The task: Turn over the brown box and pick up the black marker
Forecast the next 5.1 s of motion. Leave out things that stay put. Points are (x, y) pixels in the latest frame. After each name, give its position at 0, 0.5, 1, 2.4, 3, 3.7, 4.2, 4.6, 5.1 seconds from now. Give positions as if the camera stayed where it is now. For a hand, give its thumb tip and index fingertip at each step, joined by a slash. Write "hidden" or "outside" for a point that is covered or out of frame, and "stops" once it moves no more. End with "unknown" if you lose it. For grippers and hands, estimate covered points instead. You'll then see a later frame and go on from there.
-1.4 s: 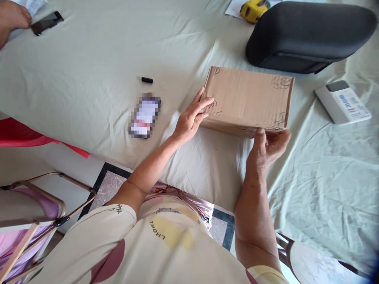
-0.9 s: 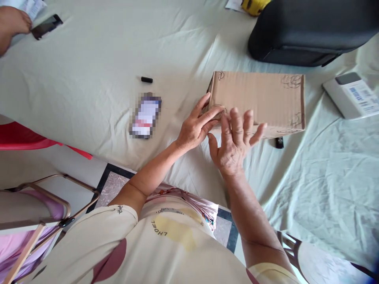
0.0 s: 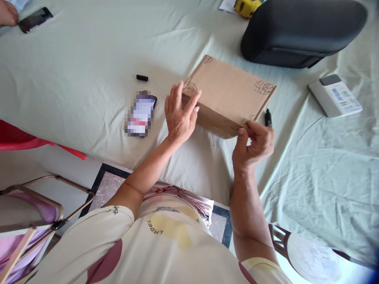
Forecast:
brown cardboard box: (229, 96) (222, 92) (222, 95) (227, 86) (241, 90) (239, 91) (243, 91) (233, 79) (243, 88)
left hand: (194, 109)/(198, 92) (221, 135)/(221, 114) (219, 139)/(220, 117) (200, 115)/(188, 88) (217, 131)/(191, 95) (215, 130)/(193, 88) (210, 126)/(202, 89) (201, 117)/(202, 89) (216, 125)/(193, 91)
right hand: (241, 129)/(243, 124) (230, 133)/(227, 122) (244, 127)/(256, 110) (231, 130)/(232, 130) (230, 131)/(245, 128) (234, 129)/(260, 114) (258, 132)/(290, 112) (250, 128)/(249, 123) (212, 134)/(212, 133)

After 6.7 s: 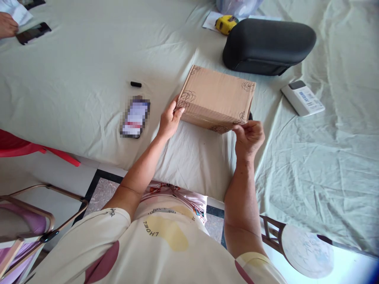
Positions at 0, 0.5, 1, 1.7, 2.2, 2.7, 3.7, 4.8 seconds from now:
brown cardboard box: (217, 99) (217, 98) (206, 97) (206, 92) (207, 92) (209, 93) stops
black marker: (251, 118) (251, 118) (251, 118) (251, 118) (251, 118) (251, 118) (251, 118) (273, 114)
left hand: (183, 108)/(183, 96) (186, 109)/(182, 101) (183, 112)/(167, 90) (206, 128)/(203, 108) (202, 126)/(199, 108) (196, 121)/(193, 104) (203, 119)/(193, 101) (200, 120)/(195, 100)
right hand: (235, 122)/(239, 128) (221, 131)/(225, 131) (202, 131)/(210, 138) (206, 134)/(203, 124) (231, 123)/(231, 108) (222, 120)/(224, 116) (211, 117)/(222, 111) (262, 122)/(278, 102)

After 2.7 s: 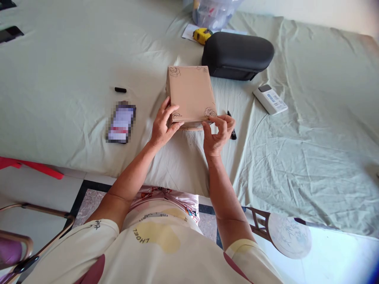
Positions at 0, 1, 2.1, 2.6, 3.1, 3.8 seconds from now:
black marker: (232, 128) (232, 128) (242, 114) (201, 127) (202, 128) (229, 125)
left hand: (180, 123)/(177, 107) (187, 121)/(176, 105) (185, 122)/(178, 103) (186, 122)/(178, 104) (186, 123)/(178, 103) (142, 112)/(125, 98)
right hand: (204, 121)/(206, 117) (194, 118)/(203, 113) (236, 121)/(248, 103) (201, 128)/(200, 119) (203, 127)/(202, 118) (221, 128)/(225, 122)

